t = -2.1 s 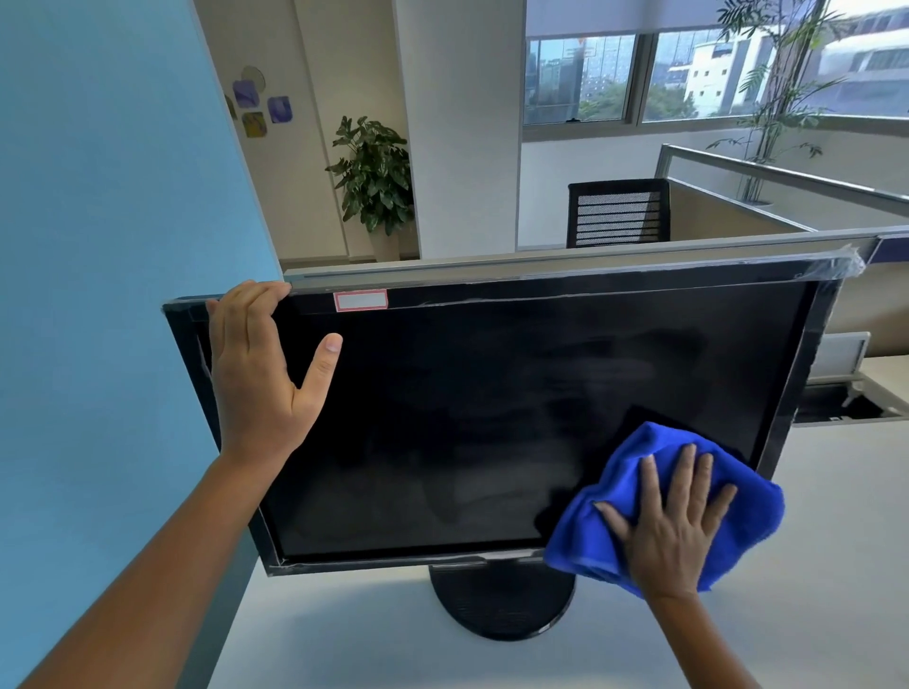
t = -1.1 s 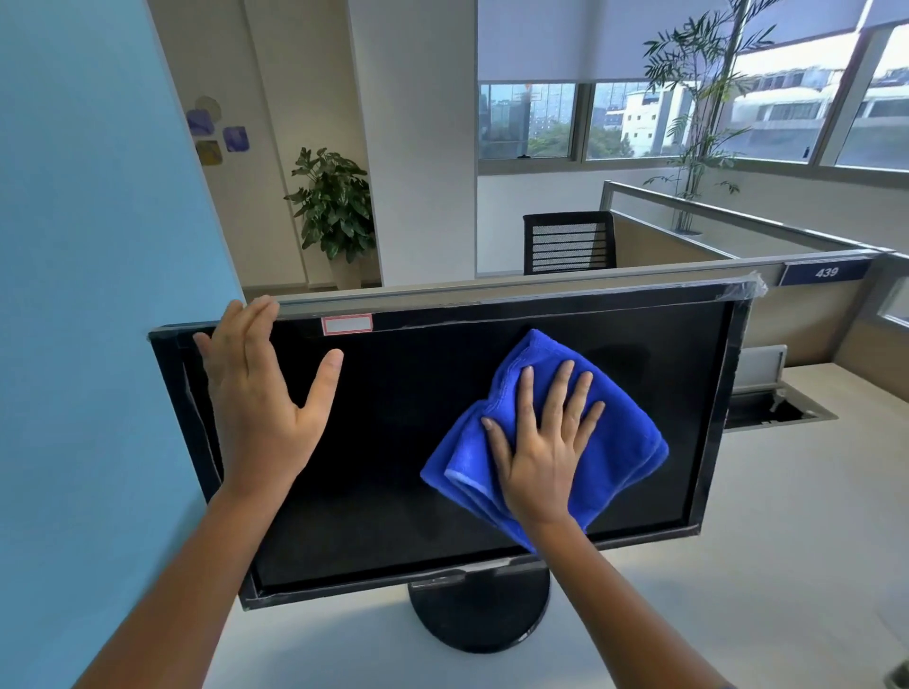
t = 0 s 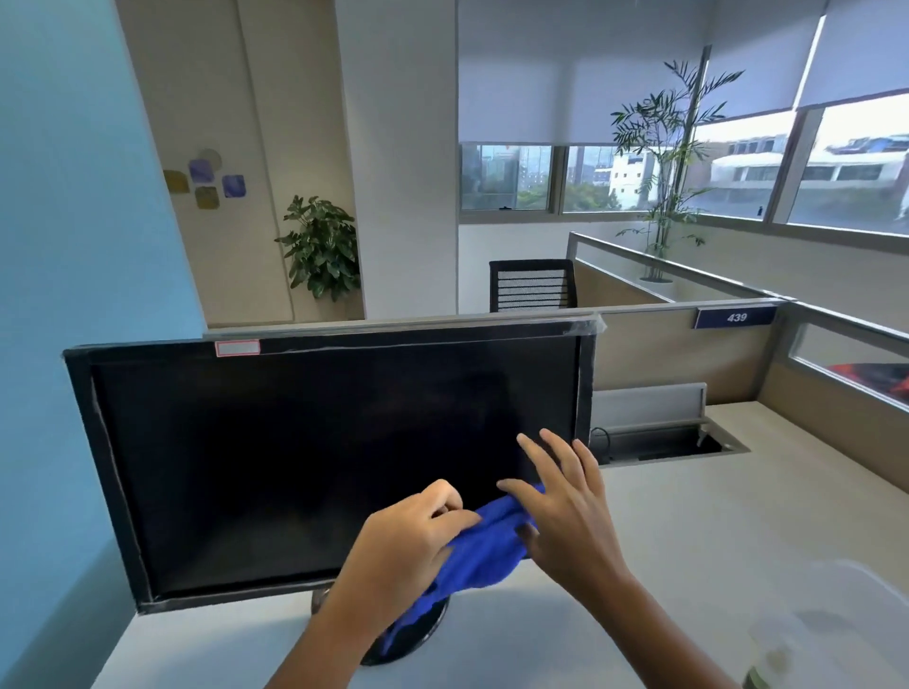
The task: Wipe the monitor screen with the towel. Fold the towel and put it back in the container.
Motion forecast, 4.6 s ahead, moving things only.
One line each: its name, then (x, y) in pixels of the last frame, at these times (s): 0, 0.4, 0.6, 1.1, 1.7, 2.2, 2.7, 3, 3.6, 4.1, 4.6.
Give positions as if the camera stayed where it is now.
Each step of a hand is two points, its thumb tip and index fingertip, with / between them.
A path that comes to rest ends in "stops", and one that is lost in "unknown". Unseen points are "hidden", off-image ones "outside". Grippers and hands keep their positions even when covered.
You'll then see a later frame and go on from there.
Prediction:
blue towel: (476, 551) (601, 627) (631, 634) outside outside outside outside outside outside outside outside
left hand: (461, 550)/(476, 528) (531, 594)/(545, 575) (546, 659)/(564, 654) outside outside outside outside outside outside outside outside
right hand: (537, 528)/(515, 491) (645, 592)/(622, 564) (673, 673)/(649, 642) outside outside/(646, 665) outside/(640, 663) outside outside/(645, 673) outside outside outside

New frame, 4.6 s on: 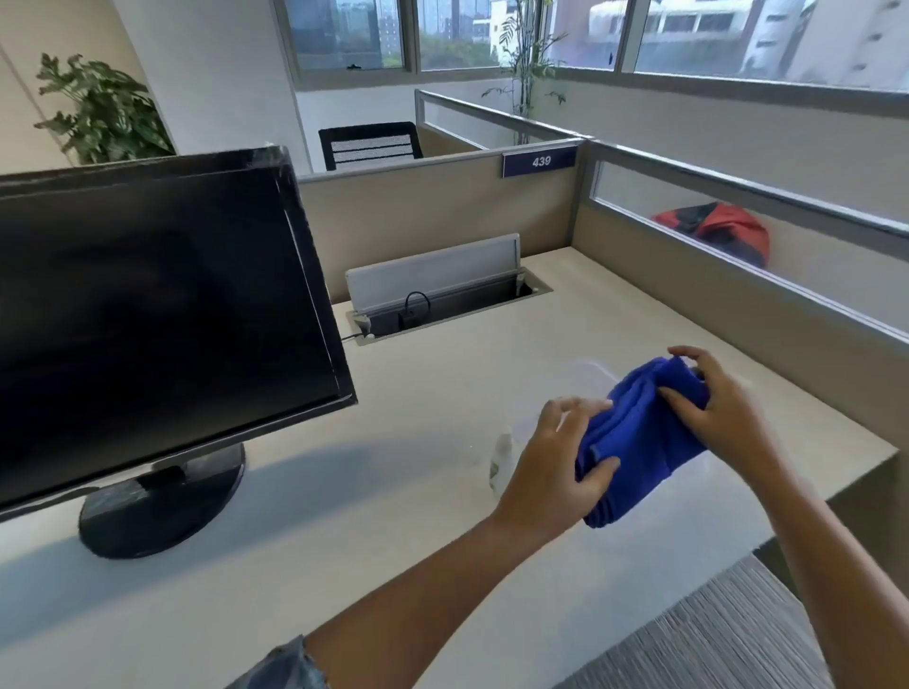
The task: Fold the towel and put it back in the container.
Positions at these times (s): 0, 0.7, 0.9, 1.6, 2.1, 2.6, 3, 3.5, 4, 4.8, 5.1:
blue towel: (642, 438) (617, 470) stops
small white spray bottle: (501, 466) (501, 466) (501, 466) (501, 466) (501, 466) (501, 466) (501, 466) (501, 466) (499, 466) (483, 464) (499, 427)
small clear bottle cap: (470, 455) (470, 455) (470, 455) hidden hidden (483, 398) (507, 430) hidden hidden hidden hidden
left hand: (612, 456)/(609, 406) (610, 510)/(600, 475) (562, 542)/(567, 508) (351, 527)/(344, 517) (349, 538)/(349, 535) stops
right hand: (661, 391)/(662, 355) (634, 431)/(620, 420) (615, 421)/(609, 393) (436, 437)/(424, 431) (452, 465)/(444, 457) (470, 404)/(479, 387) (501, 431)/(507, 420) (494, 427)/(507, 415) (501, 434)/(488, 454) (460, 471)/(468, 456) (474, 440)/(486, 420)

